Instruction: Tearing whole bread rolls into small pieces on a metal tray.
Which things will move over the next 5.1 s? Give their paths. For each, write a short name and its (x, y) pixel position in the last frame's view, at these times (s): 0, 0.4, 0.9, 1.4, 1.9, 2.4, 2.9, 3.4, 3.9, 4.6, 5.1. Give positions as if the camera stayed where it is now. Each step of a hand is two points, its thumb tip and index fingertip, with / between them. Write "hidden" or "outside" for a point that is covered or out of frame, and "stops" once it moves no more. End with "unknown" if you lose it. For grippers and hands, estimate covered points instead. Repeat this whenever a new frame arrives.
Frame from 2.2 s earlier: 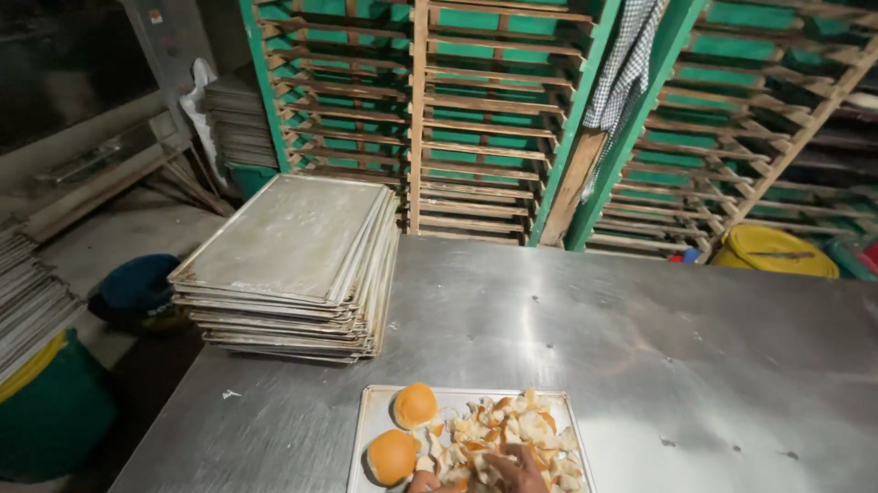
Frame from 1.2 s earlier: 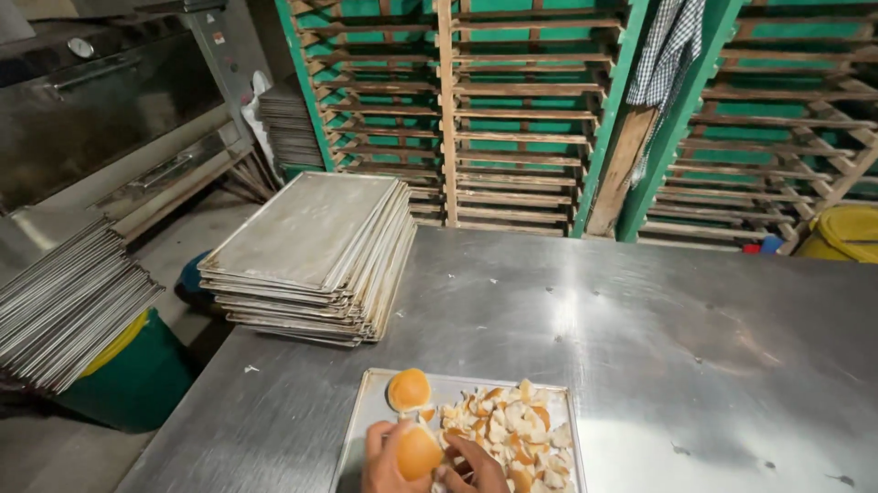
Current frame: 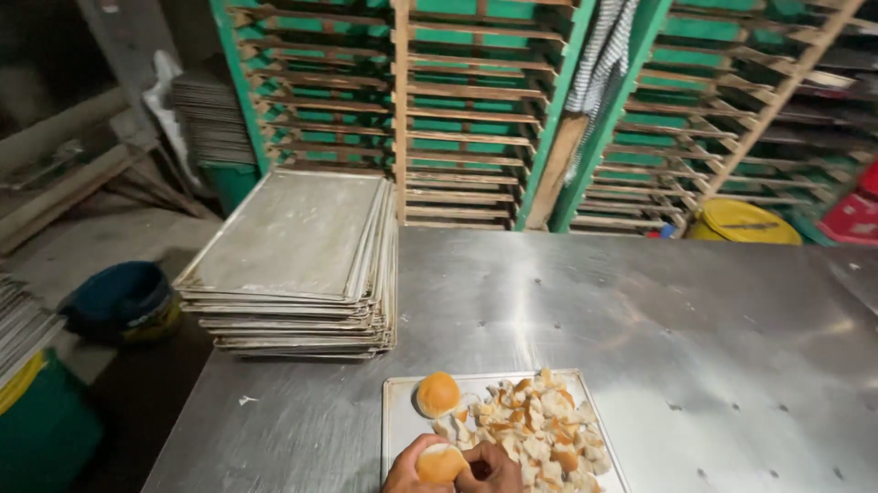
golden bread roll: (440, 463) (452, 467) (446, 453) (460, 460) (470, 465) (463, 474) (466, 467) (458, 464) (432, 461) (434, 473) (461, 458)
left hand: (450, 481)/(447, 446) (464, 482)/(465, 450) (457, 475)/(460, 439) (475, 479)/(468, 440) (491, 484)/(477, 444) (484, 484)/(460, 450) (484, 473)/(455, 441) (472, 475)/(458, 441) (443, 476)/(442, 446) (440, 486)/(447, 454) (464, 458)/(461, 442)
right hand: (459, 466)/(461, 462) (478, 472)/(476, 450) (499, 458)/(494, 447) (477, 468)/(479, 451) (511, 449)/(511, 446) (492, 481)/(498, 479) (517, 463)/(509, 442) (492, 478)/(490, 471) (447, 482)/(452, 459) (480, 487)/(477, 482) unknown

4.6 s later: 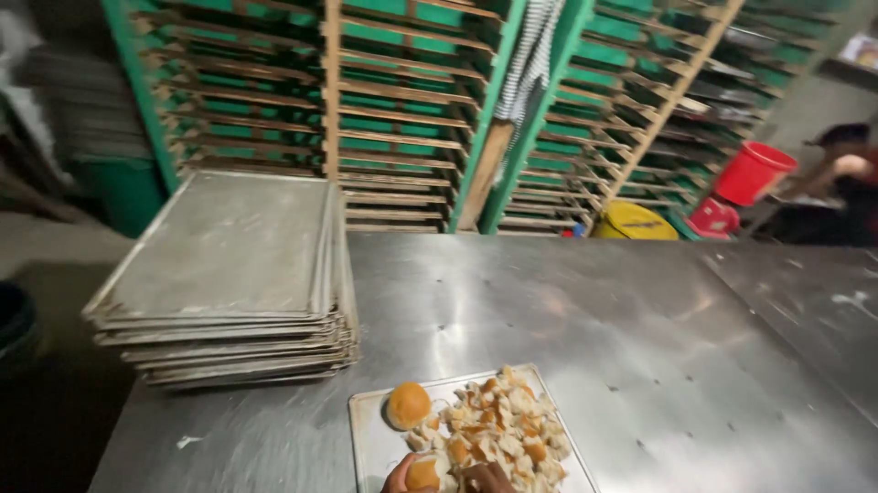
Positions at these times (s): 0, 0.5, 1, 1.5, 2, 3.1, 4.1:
golden bread roll: (424, 474) (447, 454) (469, 453) (454, 486) (473, 490) (476, 451) (443, 461)
left hand: (434, 485)/(434, 452) (451, 453)/(445, 438) (474, 455)/(468, 439) (464, 487)/(445, 471) outside/(458, 475) (478, 452)/(477, 433) (452, 470)/(448, 454)

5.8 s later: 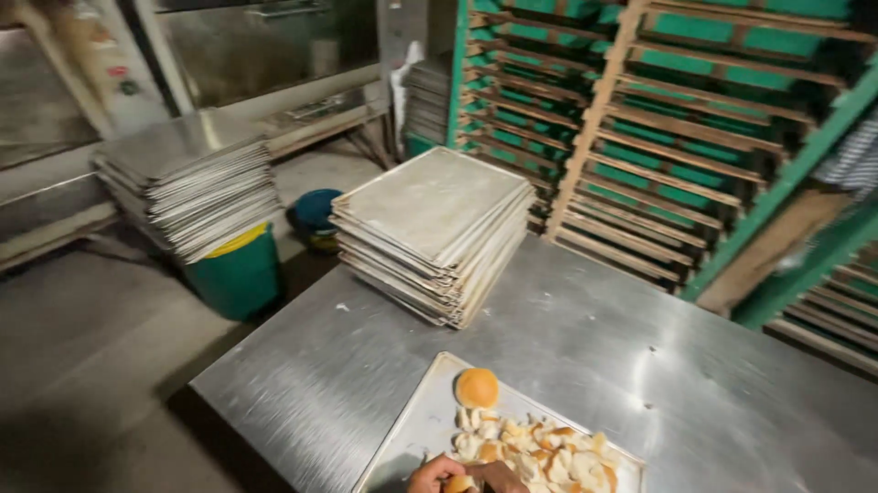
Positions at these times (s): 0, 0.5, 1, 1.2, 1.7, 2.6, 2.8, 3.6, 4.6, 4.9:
golden bread roll: (458, 483) (489, 461) (490, 462) (480, 459) (469, 440) hidden hidden hidden hidden hidden
golden bread roll: (476, 389) (476, 389) (476, 389) (476, 389) (476, 389) (504, 375) (483, 402) (478, 442) (473, 456) (469, 445)
left hand: (465, 487)/(464, 473) (481, 464)/(485, 452) (494, 465)/(493, 470) (484, 466)/(489, 461) (476, 452)/(471, 445) (508, 389)/(500, 356) (486, 419)/(486, 379) (488, 448)/(490, 431) (482, 459)/(486, 439) (482, 446)/(481, 432)
right hand: (471, 487)/(464, 474) (519, 477)/(512, 448) (499, 465)/(508, 464) (514, 463)/(510, 449) (483, 445)/(484, 442) (492, 480)/(494, 461) (491, 449)/(503, 434) (517, 445)/(518, 444) (504, 449)/(501, 442) (522, 452)/(517, 425)

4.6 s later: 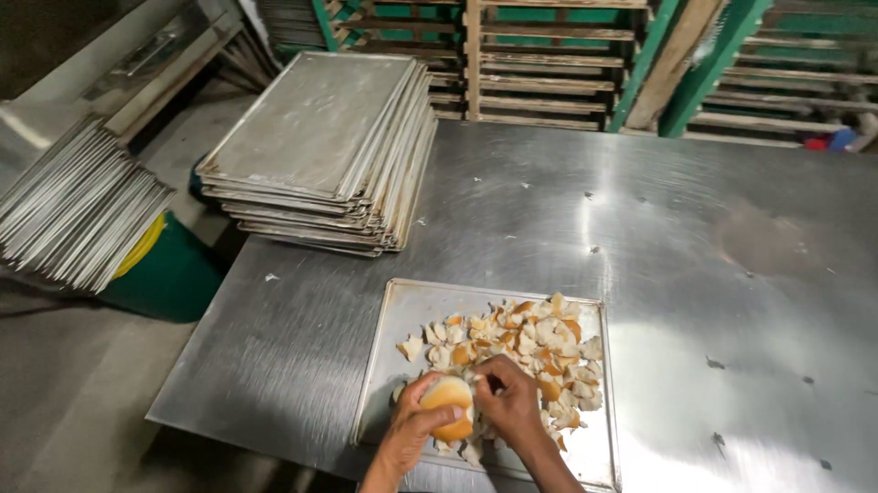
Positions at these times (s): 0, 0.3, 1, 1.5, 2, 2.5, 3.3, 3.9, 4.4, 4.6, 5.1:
golden bread roll: (447, 407) (439, 392) (407, 382) (401, 379) (414, 364) (426, 371) (449, 400) (463, 392) (461, 394) (465, 386) (431, 382)
left hand: (455, 411)/(456, 385) (453, 393)/(451, 376) (425, 398)/(429, 367) (414, 405)/(434, 382) (424, 388)/(437, 364) (433, 384)/(436, 349) (448, 408)/(448, 381) (468, 401)/(463, 378) (469, 396)/(466, 376) (468, 388)/(471, 371) (440, 390)/(451, 377)
right hand: (478, 383)/(473, 378) (495, 380)/(484, 356) (460, 381)/(464, 351) (477, 398)/(475, 393) (436, 387)/(447, 374) (492, 370)/(492, 358) (490, 384)/(484, 375) (484, 401)/(483, 383) (524, 382)/(515, 363) (501, 391)/(495, 369) (455, 393)/(458, 394)

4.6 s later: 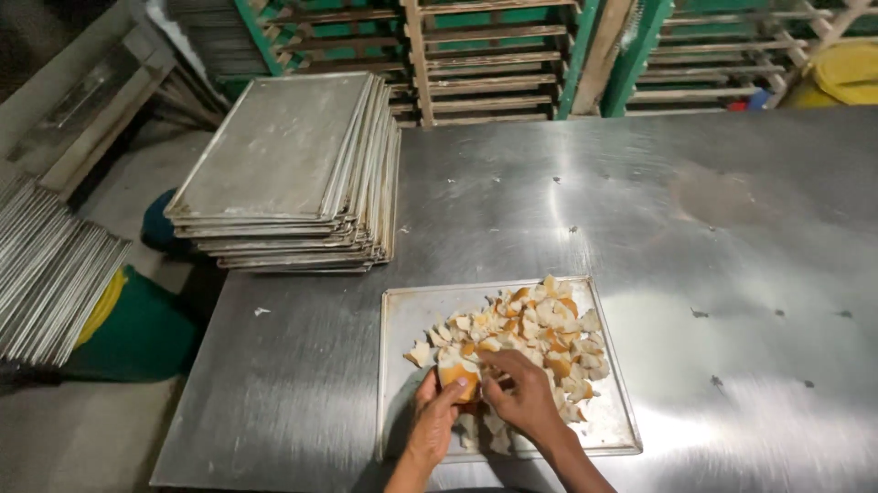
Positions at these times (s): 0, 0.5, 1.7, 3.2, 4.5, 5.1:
golden bread roll: (458, 377) (430, 381) (432, 365) (442, 388) (420, 380) (438, 379)
left hand: (461, 380)/(461, 363) (434, 386)/(442, 372) (434, 370)/(442, 348) (456, 395)/(443, 371) (423, 382)/(426, 371) (453, 393)/(447, 385)
right hand: (493, 375)/(484, 356) (449, 387)/(453, 388) (446, 382)/(454, 375) (461, 403)/(452, 377) (469, 385)/(463, 356) (466, 394)/(465, 376)

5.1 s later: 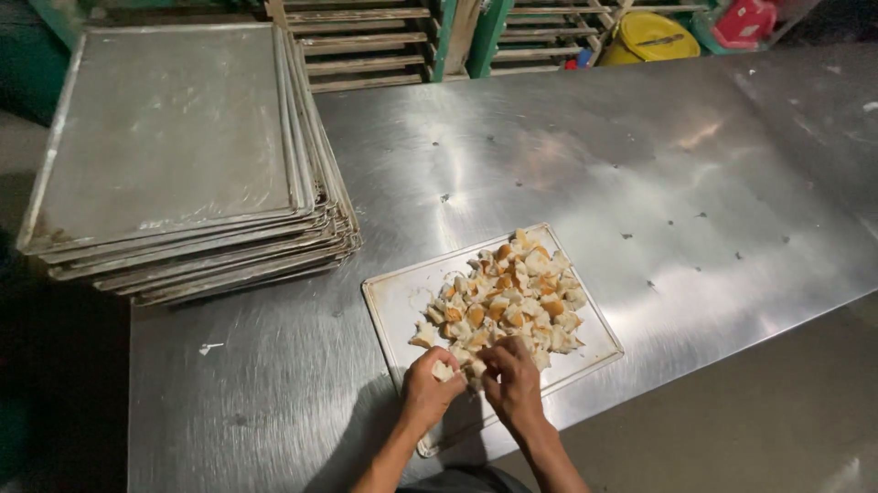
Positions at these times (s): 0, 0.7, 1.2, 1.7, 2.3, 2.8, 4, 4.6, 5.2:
golden bread roll: (443, 370) (456, 367) (474, 351) (479, 360) (481, 380) hidden hidden hidden hidden
pile of torn bread pieces: (505, 301) (505, 301) (505, 301) (505, 301) (505, 301) (497, 315) (494, 323) (482, 324) (473, 322)
left hand: (463, 377)/(454, 372) (460, 373)/(456, 359) (473, 356)/(465, 347) (490, 364)/(486, 359) (481, 387)/(475, 377) (459, 436)/(434, 431) (460, 349)/(441, 311) (488, 339)/(475, 296) (496, 330)/(482, 291)
right hand: (485, 375)/(480, 359) (466, 373)/(470, 367) (505, 356)/(491, 336) (514, 356)/(512, 347) (501, 367)/(494, 366) (550, 327)/(540, 304) (515, 337)/(510, 301) (501, 304)/(495, 269) (496, 269)/(493, 243)

